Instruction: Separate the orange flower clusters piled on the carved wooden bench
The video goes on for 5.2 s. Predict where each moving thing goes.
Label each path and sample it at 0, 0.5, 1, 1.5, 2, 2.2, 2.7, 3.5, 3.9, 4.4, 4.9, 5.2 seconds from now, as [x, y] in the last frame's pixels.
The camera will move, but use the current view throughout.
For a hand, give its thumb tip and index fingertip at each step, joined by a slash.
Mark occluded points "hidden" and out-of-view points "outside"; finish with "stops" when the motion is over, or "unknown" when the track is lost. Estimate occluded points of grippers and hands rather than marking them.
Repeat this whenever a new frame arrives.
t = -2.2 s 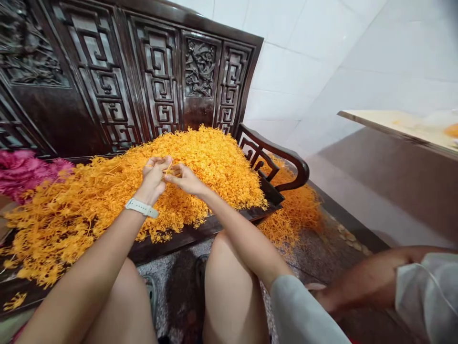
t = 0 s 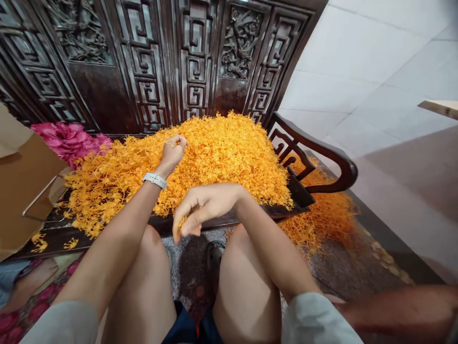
orange plastic flower sprig: [182, 226] [189, 158] [196, 196] [200, 161] [205, 159] [215, 158] [206, 148] [163, 124] [171, 113] [202, 146] [226, 157] [230, 158]
right hand: [188, 226]/[185, 232] [208, 144]/[210, 148] [198, 191]/[193, 189] [206, 159]/[201, 140] [203, 151]/[206, 156] [213, 146]/[217, 152] [213, 148]/[213, 151] [212, 141]/[213, 134] [194, 148]/[197, 153] [193, 157]/[193, 150] [221, 136]/[220, 142] [241, 134]/[241, 136]

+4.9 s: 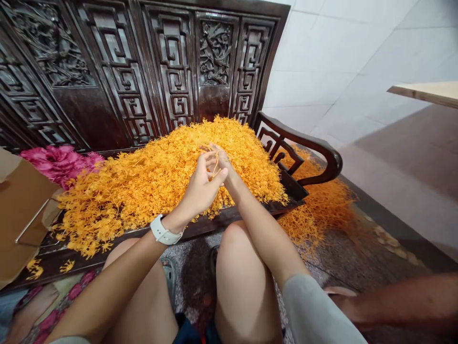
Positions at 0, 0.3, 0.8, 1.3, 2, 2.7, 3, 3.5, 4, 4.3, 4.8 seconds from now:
orange plastic flower sprig: [213, 161] [218, 161] [207, 150] [203, 175] [199, 172] [205, 180] [219, 177] [224, 178] [224, 176] [219, 197] [206, 167]
left hand: [226, 167]/[219, 150] [211, 175]/[212, 172] [175, 146]/[171, 144] [197, 146]/[191, 146] [181, 141]/[177, 145] [192, 138]/[195, 140] [194, 148]/[190, 151] [154, 136]/[156, 140] [200, 150]/[198, 150] [161, 139]/[165, 140] [203, 146]/[203, 148]
right hand: [207, 141]/[207, 146] [226, 137]/[227, 139] [233, 139]/[238, 134] [209, 144]/[211, 136] [193, 151]/[199, 161] [198, 147]/[203, 159] [201, 144]/[209, 154] [205, 138]/[211, 156] [205, 135]/[209, 152] [182, 158]/[195, 176] [210, 130]/[196, 142]

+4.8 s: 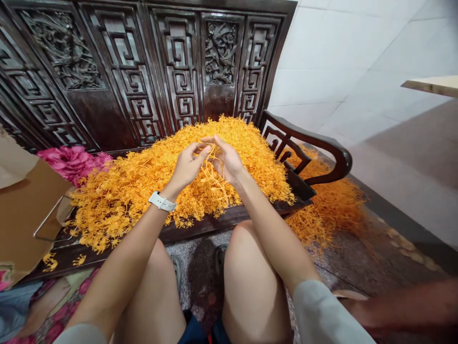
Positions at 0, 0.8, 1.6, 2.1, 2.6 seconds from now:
orange plastic flower sprig: [212, 166] [214, 158] [216, 163] [201, 164] [186, 145]
left hand: [209, 146]/[210, 148] [215, 163]/[209, 137] [212, 155]/[207, 137] [201, 151]/[198, 145] [180, 144]/[180, 139]
right hand: [216, 129]/[203, 142] [239, 127]/[216, 131] [214, 145]/[213, 142] [203, 151]/[211, 149] [222, 135]/[221, 140]

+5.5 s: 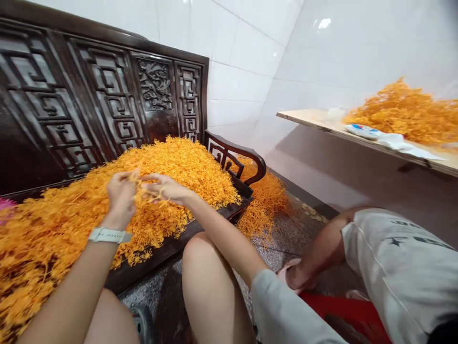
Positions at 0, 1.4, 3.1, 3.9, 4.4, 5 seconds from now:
orange plastic flower sprig with dense clusters: hidden hidden hidden [124, 171] [72, 161] [65, 176]
left hand: [140, 170]/[133, 174] [115, 198]/[106, 186] unknown
right hand: [138, 191]/[141, 182] [137, 245]/[149, 239] [154, 150]/[150, 160] [126, 173]/[129, 179] [129, 183]/[144, 186] [139, 157]/[144, 165]

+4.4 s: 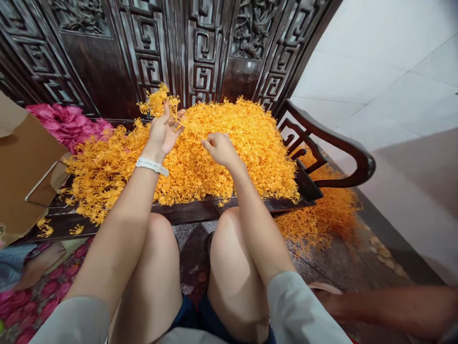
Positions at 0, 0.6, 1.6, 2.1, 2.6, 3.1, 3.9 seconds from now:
orange plastic flower sprig with dense clusters: [160, 103] [151, 117] [186, 142] [208, 134] [191, 128] [202, 139] [190, 128]
left hand: [171, 96]/[177, 103] [150, 99]/[157, 103] [168, 100]/[168, 103] [203, 127]/[201, 137] [186, 124]/[186, 126] [208, 139]/[207, 138] [178, 123]/[177, 128]
right hand: [199, 141]/[211, 149] [217, 114]/[217, 126] [216, 117]/[219, 126] [215, 112]/[221, 126] [224, 116]/[227, 113] [206, 132]/[207, 135] [226, 101]/[217, 100]

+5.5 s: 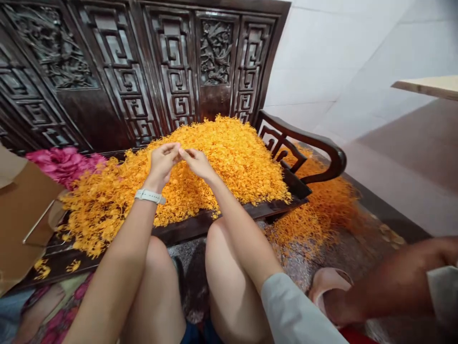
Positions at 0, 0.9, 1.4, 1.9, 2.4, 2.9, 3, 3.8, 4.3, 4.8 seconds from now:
orange plastic flower sprig with dense clusters: [179, 153] [156, 150] [177, 152] [166, 146] [173, 126] [179, 141] [178, 147] [133, 138] [163, 151] [175, 152]
left hand: [180, 142]/[178, 146] [129, 130]/[139, 129] [179, 141]/[178, 146] [166, 143]/[167, 141] [139, 142]/[140, 138] [158, 140]/[160, 138] [179, 146]/[176, 151] [138, 139]/[142, 147] [159, 142]/[162, 148] [170, 151]/[172, 155]
right hand: [178, 149]/[180, 159] [178, 138]/[183, 145] [174, 140]/[183, 147] [167, 144]/[173, 147] [153, 140]/[165, 143] [178, 134]/[181, 136] [180, 132]/[184, 133] [163, 135]/[167, 136] [166, 156]/[168, 155] [181, 152]/[183, 155]

